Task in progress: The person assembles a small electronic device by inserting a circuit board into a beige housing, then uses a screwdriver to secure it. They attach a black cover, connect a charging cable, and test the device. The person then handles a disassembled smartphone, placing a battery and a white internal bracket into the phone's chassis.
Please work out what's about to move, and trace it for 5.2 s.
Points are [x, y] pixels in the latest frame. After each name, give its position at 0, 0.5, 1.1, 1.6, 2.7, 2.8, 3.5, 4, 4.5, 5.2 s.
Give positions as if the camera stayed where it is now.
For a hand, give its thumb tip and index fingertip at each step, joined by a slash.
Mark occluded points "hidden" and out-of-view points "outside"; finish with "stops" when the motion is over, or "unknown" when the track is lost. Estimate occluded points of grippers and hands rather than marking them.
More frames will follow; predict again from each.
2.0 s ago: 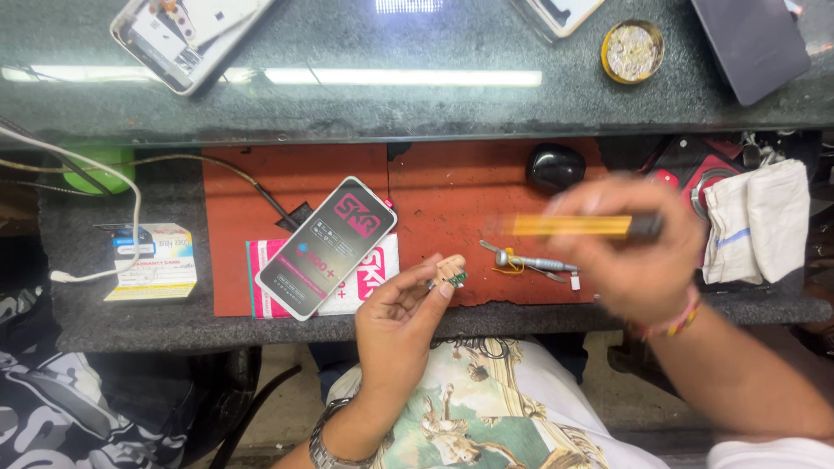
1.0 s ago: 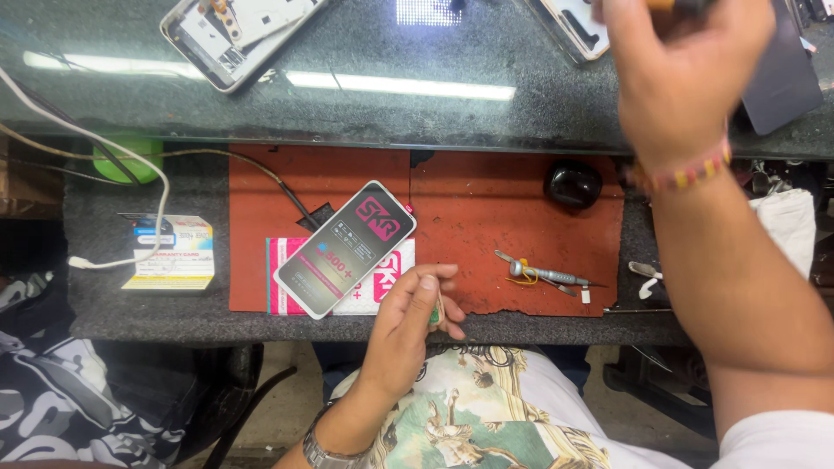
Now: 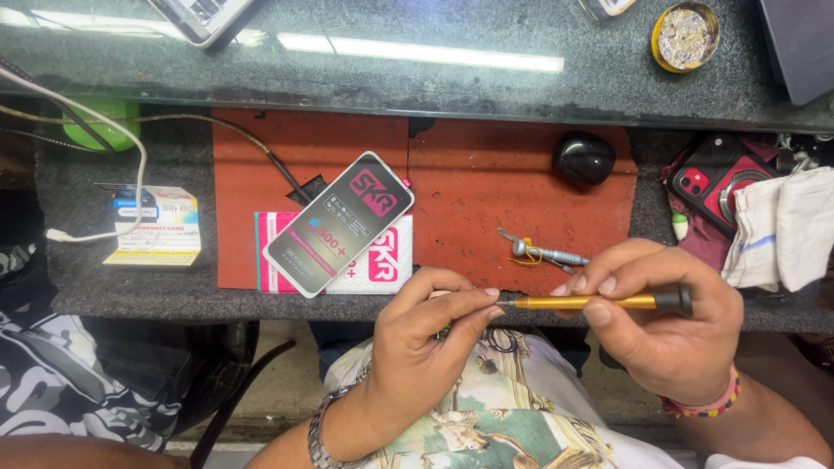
gold precision screwdriver with black cap: [593, 302] [592, 327] [568, 343] [573, 347] [572, 342] [572, 341] [560, 335] [545, 334] [513, 298] [517, 302]
beige earbud case housing with circuit board: [443, 319] [462, 301] [466, 312] [461, 309] [437, 324] [437, 323] [447, 308] [457, 306] stops
left hand: [494, 315]/[494, 292] [479, 326]/[470, 246] [478, 332]/[473, 250] [480, 333]/[471, 254] [477, 318]/[473, 303] [475, 317]/[471, 303] [473, 323]/[461, 257] [475, 324]/[464, 256] [465, 313]/[462, 256] [463, 316]/[464, 259]
right hand: [597, 305]/[613, 289] [595, 332]/[622, 315] [566, 346]/[592, 329] [569, 358]/[598, 343] [571, 359]/[595, 345] [571, 355]/[594, 341] [561, 352]/[586, 338] [543, 352]/[563, 338] [527, 318]/[543, 301] [512, 318]/[527, 296]

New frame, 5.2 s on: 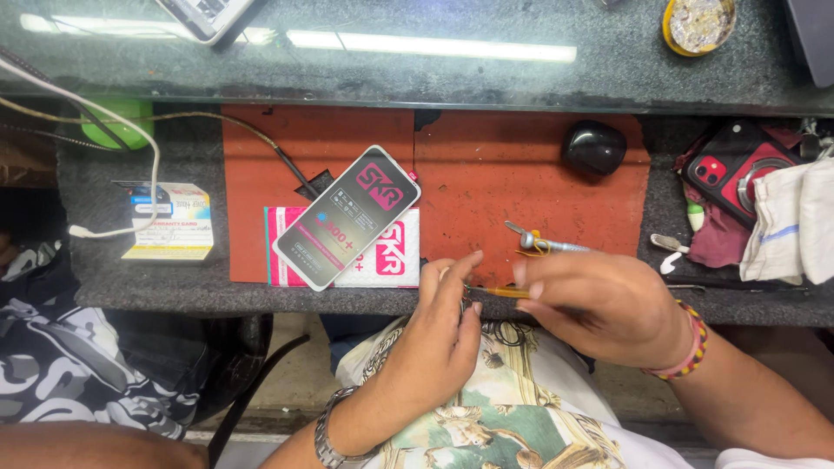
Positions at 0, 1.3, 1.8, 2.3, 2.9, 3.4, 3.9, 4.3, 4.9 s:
gold precision screwdriver with black cap: [524, 294] [538, 221] stops
beige earbud case housing with circuit board: [463, 297] [463, 305] [456, 291] [447, 275] [441, 268] [440, 271] [457, 255] [480, 277] [483, 293]
dark earbud case lid with beige lining: hidden hidden hidden outside [505, 260] [495, 279] [531, 256] [558, 269] [531, 297]
left hand: [472, 310]/[472, 252] [447, 321]/[482, 263] [420, 292]/[483, 239] [454, 298]/[469, 231] [459, 269]/[470, 239] [468, 267]/[477, 248] [464, 278]/[435, 207] [495, 316]/[471, 232] [477, 313]/[457, 279]
right hand: [521, 312]/[536, 290] [617, 187]/[630, 153] unknown

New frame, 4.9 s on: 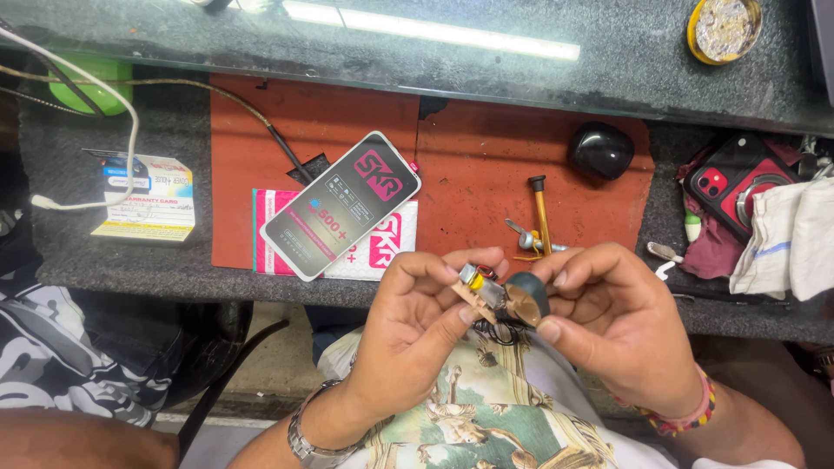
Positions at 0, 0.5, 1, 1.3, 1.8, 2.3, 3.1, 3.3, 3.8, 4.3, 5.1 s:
beige earbud case housing with circuit board: [478, 293] [468, 301] [467, 301] [466, 300] [466, 301] [481, 341] [500, 381] [506, 390] [526, 417] [534, 419] [533, 421]
dark earbud case lid with beige lining: [525, 298] [507, 315] [504, 314] [504, 315] [505, 317] [511, 367] [521, 418] [529, 422] [561, 429] stops
left hand: [471, 312]/[453, 277] [470, 324]/[448, 300] [471, 328]/[448, 301] [470, 326]/[448, 301] [472, 328]/[448, 306] [482, 356]/[459, 354] [494, 402]/[472, 407] [496, 407]/[477, 412] [502, 428]/[485, 429] [505, 434]/[508, 434] [502, 442]/[503, 441]
right hand: [550, 328]/[565, 287] [531, 352]/[551, 310] [527, 351]/[545, 311] [522, 350]/[544, 314] [520, 347]/[548, 317] [523, 376]/[562, 369] [561, 433]/[580, 429] [567, 433]/[579, 426] [587, 445]/[585, 437] [575, 441]/[590, 425] [604, 459]/[588, 442]

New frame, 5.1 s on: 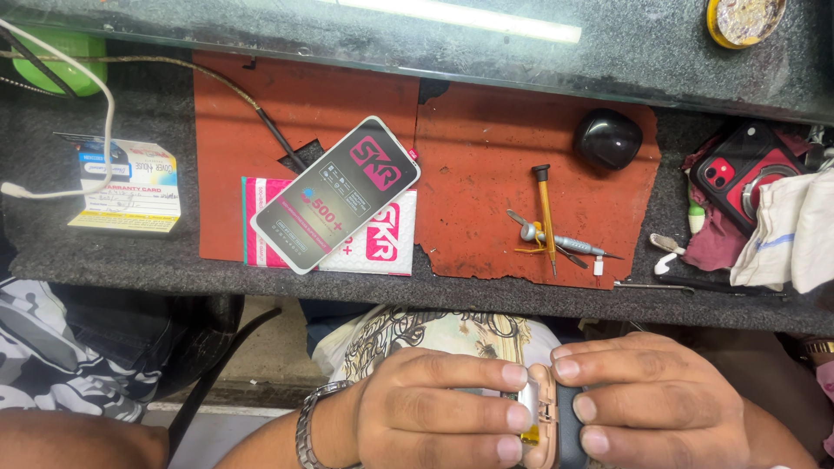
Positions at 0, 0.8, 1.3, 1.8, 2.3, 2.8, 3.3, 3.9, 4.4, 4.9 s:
dark earbud case lid with beige lining: [569, 425] [561, 431] [570, 437] [563, 436] [565, 437] [567, 438] [566, 443] [563, 451] stops
left hand: [505, 437]/[506, 437] [498, 429]/[498, 444] [495, 435]/[505, 446] [501, 434]/[503, 445] [496, 440]/[504, 450] stops
right hand: [608, 453]/[592, 437] [614, 452]/[600, 449] [606, 396]/[584, 387] [627, 423]/[601, 421] [626, 456]/[605, 448] [612, 452]/[596, 450] [602, 457]/[591, 449] [599, 465]/[582, 450] [590, 462]/[584, 443] outside/[594, 454]

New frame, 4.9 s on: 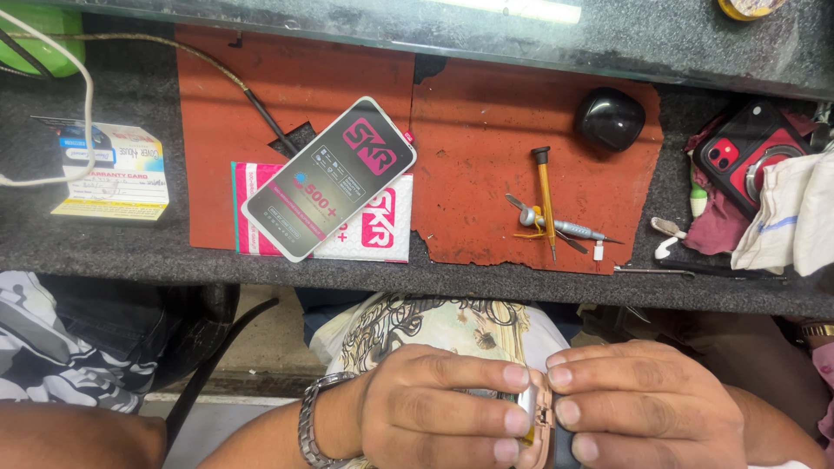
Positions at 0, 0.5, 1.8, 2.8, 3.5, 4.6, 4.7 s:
beige earbud case housing with circuit board: [534, 416] [532, 415] [529, 418] [544, 429] [543, 427] [483, 290] [480, 285]
dark earbud case lid with beige lining: [563, 438] [557, 439] [553, 439] [566, 439] [567, 441] [507, 281] [503, 276]
left hand: [502, 428]/[508, 439] [499, 426]/[504, 444] [496, 430]/[501, 442] [506, 415]/[521, 444] [497, 424]/[521, 448] [488, 322]/[463, 264] [486, 317]/[461, 256]
right hand: [608, 458]/[593, 439] [600, 455]/[584, 439] [600, 441]/[579, 435] [616, 454]/[593, 427] [615, 449]/[581, 429] [512, 316]/[515, 260] [509, 313]/[510, 257]

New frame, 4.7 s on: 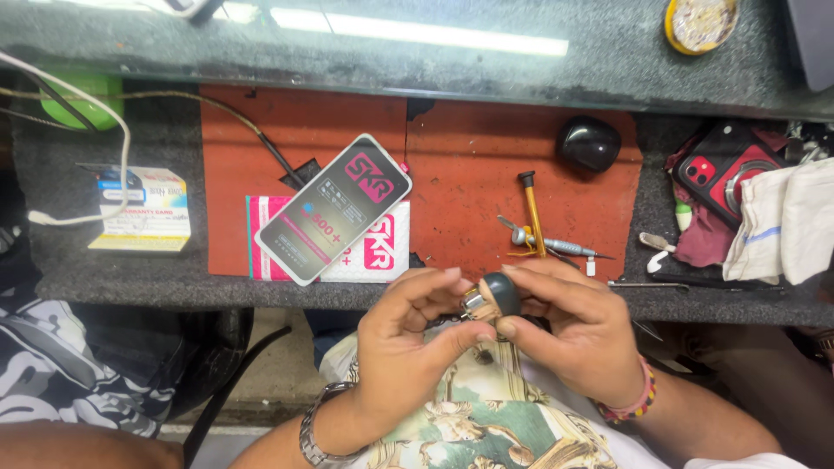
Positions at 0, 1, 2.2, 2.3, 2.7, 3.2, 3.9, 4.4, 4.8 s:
beige earbud case housing with circuit board: [478, 302] [416, 265] [447, 270] [450, 271] [452, 268] [449, 263] stops
dark earbud case lid with beige lining: [500, 293] [438, 257] [460, 254] [457, 249] [462, 245] [465, 241] [463, 241] [457, 241] [464, 241]
dark wireless earbud: hidden hidden [501, 255] [480, 278] [469, 266] [467, 269] [465, 268] [471, 273] [477, 276]
left hand: [485, 334]/[459, 275] [427, 280]/[419, 232] [442, 288]/[433, 235] [446, 288]/[435, 234] [447, 286]/[432, 232] [448, 282]/[441, 245] stops

